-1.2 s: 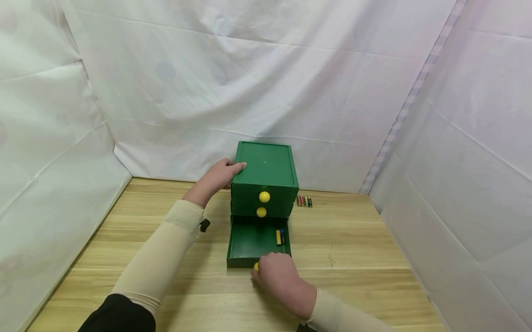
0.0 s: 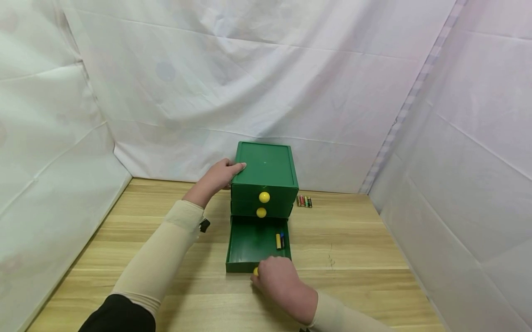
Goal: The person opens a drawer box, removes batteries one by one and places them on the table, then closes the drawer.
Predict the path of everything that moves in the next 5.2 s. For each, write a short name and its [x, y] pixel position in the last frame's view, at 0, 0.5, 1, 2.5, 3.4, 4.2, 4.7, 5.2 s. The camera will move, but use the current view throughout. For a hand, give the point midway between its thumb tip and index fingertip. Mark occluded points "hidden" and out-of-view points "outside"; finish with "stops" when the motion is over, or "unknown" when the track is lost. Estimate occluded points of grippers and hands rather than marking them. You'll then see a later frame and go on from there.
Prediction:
right hand: [259, 284] [263, 268] [269, 244] [274, 241] [275, 243] [272, 245] stops

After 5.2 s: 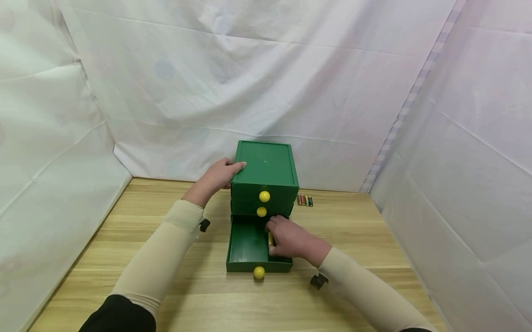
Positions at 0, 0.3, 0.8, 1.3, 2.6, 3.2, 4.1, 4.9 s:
yellow battery: [270, 239] [271, 238] [273, 235] [278, 231] [294, 218] [301, 211] [308, 204] [313, 199]
right hand: [269, 242] [269, 241] [272, 238] [277, 234] [293, 221] [299, 214] [306, 205] [312, 199]

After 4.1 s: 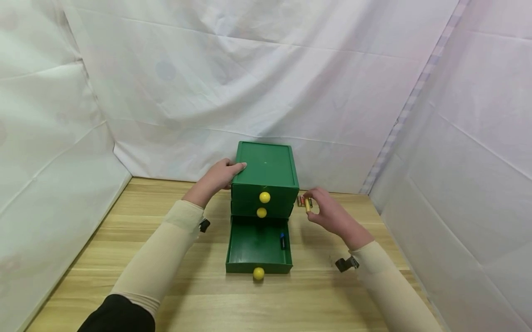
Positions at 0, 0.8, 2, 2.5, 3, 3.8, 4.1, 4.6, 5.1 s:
yellow battery: [308, 205] [313, 200] [316, 198] [317, 196] [318, 195] [317, 196] [316, 197] [315, 200] [314, 201]
right hand: [306, 207] [312, 200] [314, 198] [315, 196] [317, 195] [316, 197] [316, 199] [315, 201] [314, 204]

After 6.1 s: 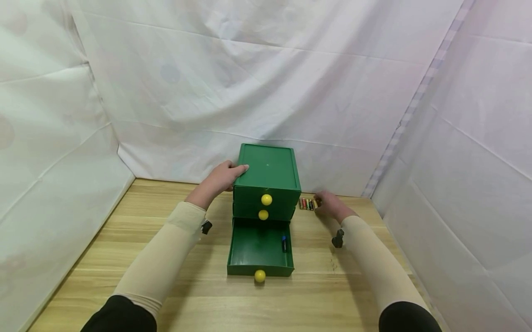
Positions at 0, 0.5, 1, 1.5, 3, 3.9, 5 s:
right hand: [316, 206] [316, 201] [305, 218] [285, 239] [278, 245] stops

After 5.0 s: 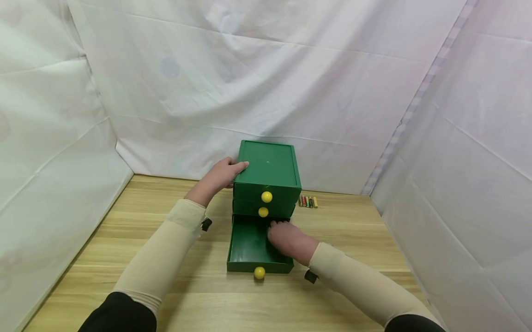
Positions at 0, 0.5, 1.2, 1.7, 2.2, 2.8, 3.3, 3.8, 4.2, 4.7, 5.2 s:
black and blue battery: hidden hidden [273, 239] [275, 235] [276, 230] [281, 228] [289, 225] [299, 220] [306, 215] [311, 209] [315, 206]
right hand: [276, 240] [274, 242] [271, 243] [271, 240] [271, 234] [278, 231] [287, 228] [297, 225] [305, 218] [310, 212] [313, 209]

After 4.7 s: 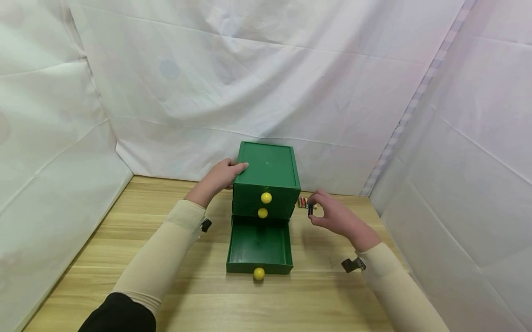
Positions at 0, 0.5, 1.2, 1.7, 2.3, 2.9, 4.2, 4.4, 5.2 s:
black and blue battery: [310, 209] [314, 206] [319, 203] [322, 200] [323, 197] [324, 196] [322, 197] [321, 198] [319, 202]
right hand: [309, 213] [312, 210] [316, 204] [319, 202] [321, 200] [322, 198] [321, 199] [321, 201] [319, 204]

